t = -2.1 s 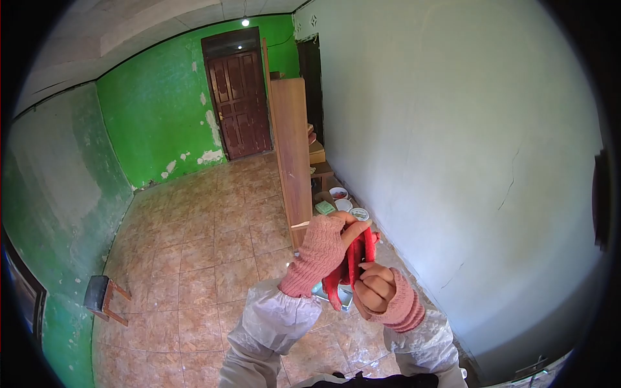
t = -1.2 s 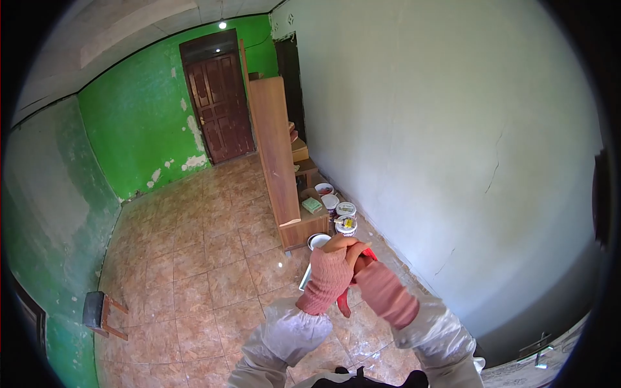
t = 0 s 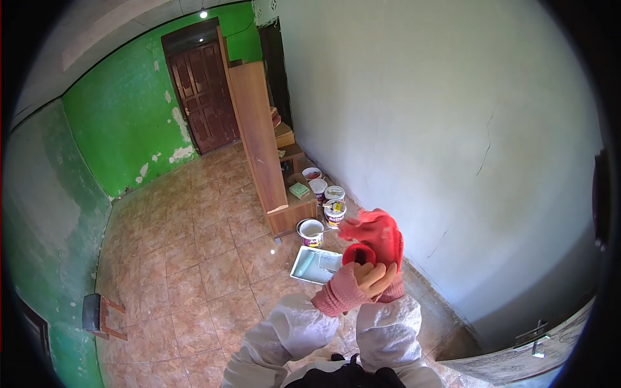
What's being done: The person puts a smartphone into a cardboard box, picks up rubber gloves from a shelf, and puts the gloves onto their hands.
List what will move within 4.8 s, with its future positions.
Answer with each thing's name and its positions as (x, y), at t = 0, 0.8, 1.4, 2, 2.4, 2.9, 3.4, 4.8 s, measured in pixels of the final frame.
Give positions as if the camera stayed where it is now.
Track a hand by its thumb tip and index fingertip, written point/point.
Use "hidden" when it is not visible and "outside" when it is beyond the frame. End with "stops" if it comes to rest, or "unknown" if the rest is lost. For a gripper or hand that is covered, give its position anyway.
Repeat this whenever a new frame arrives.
red rubber glove: (381, 236) (396, 227) (401, 242) (399, 253) (396, 261) (389, 266) (387, 264) (379, 272)
red rubber glove: (357, 256) (359, 251) (369, 290) (356, 283) (350, 275) (345, 284) (351, 309) (346, 302)
left hand: (381, 282)/(393, 266) (380, 272)/(389, 259) (369, 251)/(363, 239) (356, 237)/(352, 231) (343, 235)/(342, 234) (345, 245)/(343, 249) (363, 271)/(356, 273) (349, 263)/(344, 260)
right hand: (365, 247)/(368, 231) (372, 242)/(378, 226) (379, 240)/(386, 224) (369, 246)/(376, 222) (372, 252)/(368, 232) (365, 261)/(357, 243) (364, 267)/(393, 241) (372, 244)/(358, 228)

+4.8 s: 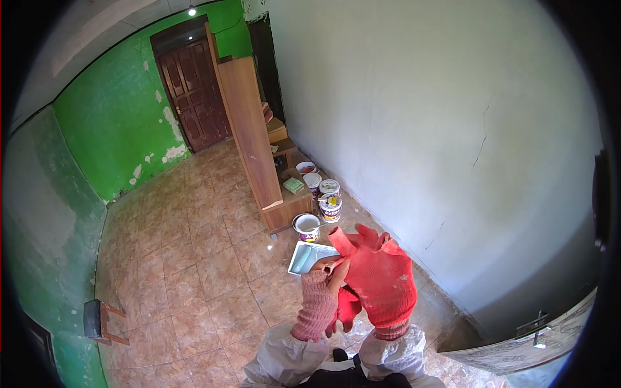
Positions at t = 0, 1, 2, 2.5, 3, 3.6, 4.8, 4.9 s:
red rubber glove: (347, 307) (347, 305) (345, 309) (346, 308) (343, 305) (347, 306) (354, 318) (351, 318)
left hand: (348, 266)/(343, 263) (353, 273)/(349, 267) (333, 263)/(343, 274) (347, 269)/(346, 271) (345, 265)/(339, 256) (344, 262)/(337, 262) (359, 293)/(353, 293) (355, 291)/(351, 290)
right hand: (373, 249)/(358, 231) (376, 269)/(371, 244) (393, 236)/(368, 221) (375, 261)/(368, 235) (363, 276)/(371, 242) (352, 273)/(363, 242) (374, 271)/(380, 244) (369, 271)/(379, 244)

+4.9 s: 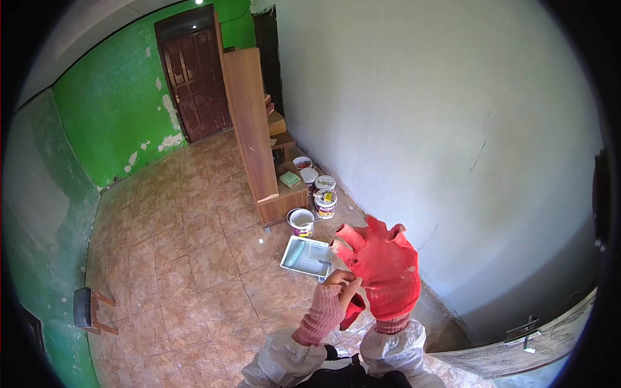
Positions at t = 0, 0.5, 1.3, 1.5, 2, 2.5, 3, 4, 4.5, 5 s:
red rubber glove: (386, 266) (383, 267) (382, 271) (383, 271) (384, 273) (385, 275) (385, 275) (382, 278) (385, 286) (385, 288)
red rubber glove: (353, 309) (350, 301) (346, 296) (344, 304) (348, 301) (347, 303) stops
left hand: (358, 283)/(353, 282) (351, 267)/(344, 270) (349, 259)/(346, 247) (349, 256)/(346, 246) (355, 261)/(348, 257) (338, 267)/(344, 247) (340, 267)/(353, 246) (357, 261)/(341, 265) (370, 265)/(350, 263) (371, 270)/(353, 257)
right hand: (376, 261)/(384, 235) (366, 269)/(380, 238) (355, 268)/(369, 240) (358, 277)/(381, 247) (361, 276)/(379, 248) (359, 283)/(382, 252) (362, 276)/(386, 245) (358, 277)/(368, 255) (355, 279)/(358, 258) (350, 291)/(354, 270)

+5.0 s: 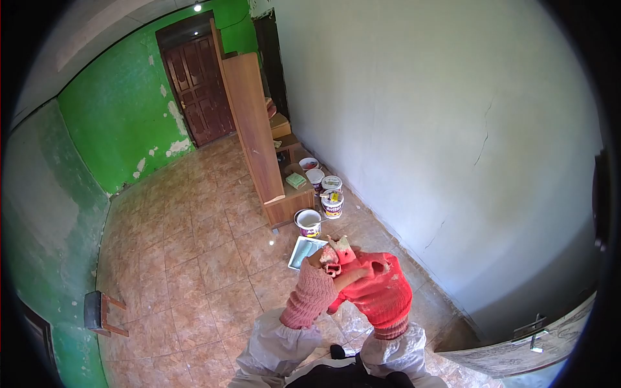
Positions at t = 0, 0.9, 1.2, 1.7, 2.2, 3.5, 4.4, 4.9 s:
red rubber glove: (376, 287) (382, 256) (381, 254) (380, 249) (393, 257) (394, 267) (418, 281) (426, 279)
red rubber glove: (336, 304) hidden hidden (346, 334) hidden (348, 275) (365, 298) (373, 292)
left hand: (362, 270)/(344, 256) (381, 303)/(378, 290) (382, 302)/(382, 292) (381, 280)/(381, 275) (373, 298)/(385, 280) (349, 232)/(344, 228) (365, 266)/(367, 261) (400, 249)/(396, 248)
right hand: (341, 289)/(345, 269) (361, 252)/(361, 231) (361, 249)/(361, 229) (361, 247)/(361, 226) (374, 245)/(375, 225) (359, 250)/(355, 232) (455, 239)/(417, 223) (452, 241)/(419, 229)

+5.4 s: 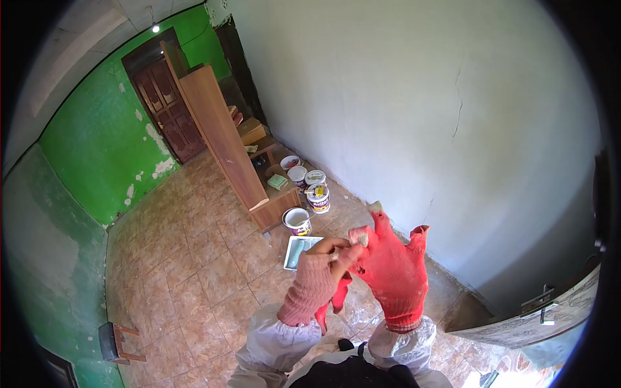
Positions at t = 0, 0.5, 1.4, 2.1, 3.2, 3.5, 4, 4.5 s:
red rubber glove: (394, 272) (387, 267) (380, 278) (372, 275) (375, 265) (370, 253) (379, 275) (353, 267)
red rubber glove: (337, 295) (347, 298) (338, 295) (315, 282) (340, 343) (316, 293) (314, 296) (303, 272)
left hand: (365, 260)/(356, 241) (357, 268)/(344, 256) (344, 258)/(338, 250) (320, 237)/(319, 237) (362, 304)/(352, 301) (368, 296)/(374, 289) (313, 258)/(319, 235) (352, 282)/(350, 274)
right hand: (429, 226)/(374, 217) (428, 227)/(375, 209) (403, 243)/(361, 236) (400, 235)/(355, 232) (386, 233)/(375, 217) (387, 229)/(367, 217) (373, 241)/(360, 227) (367, 240)/(345, 216)

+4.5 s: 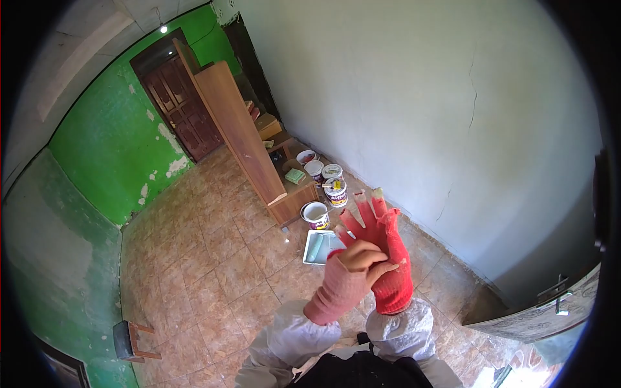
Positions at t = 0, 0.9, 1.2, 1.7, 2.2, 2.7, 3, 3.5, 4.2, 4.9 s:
red rubber glove: (386, 249) (394, 263) (390, 246) (382, 217) (386, 218) (386, 225) (381, 232) (365, 256) (364, 266) (353, 277)
red rubber glove: (336, 256) (345, 270) (338, 256) (339, 240) (349, 220) (340, 242) (333, 243) (327, 240) (333, 232) (338, 246)
left hand: (385, 264)/(383, 256) (342, 220)/(342, 218) (339, 236)/(328, 219) (342, 213)/(323, 223) (359, 210)/(347, 204) (325, 227)/(336, 222) (315, 241)/(323, 236) (318, 250)/(316, 244) (336, 240)/(336, 232) (331, 258)/(333, 251)
right hand: (400, 220)/(376, 198) (370, 238)/(362, 207) (355, 239)/(347, 226) (347, 197)/(343, 169) (358, 194)/(349, 182) (365, 210)/(347, 189) (342, 224)/(333, 212) (333, 249)/(329, 232) (340, 247)/(342, 239) (333, 268)/(335, 264)

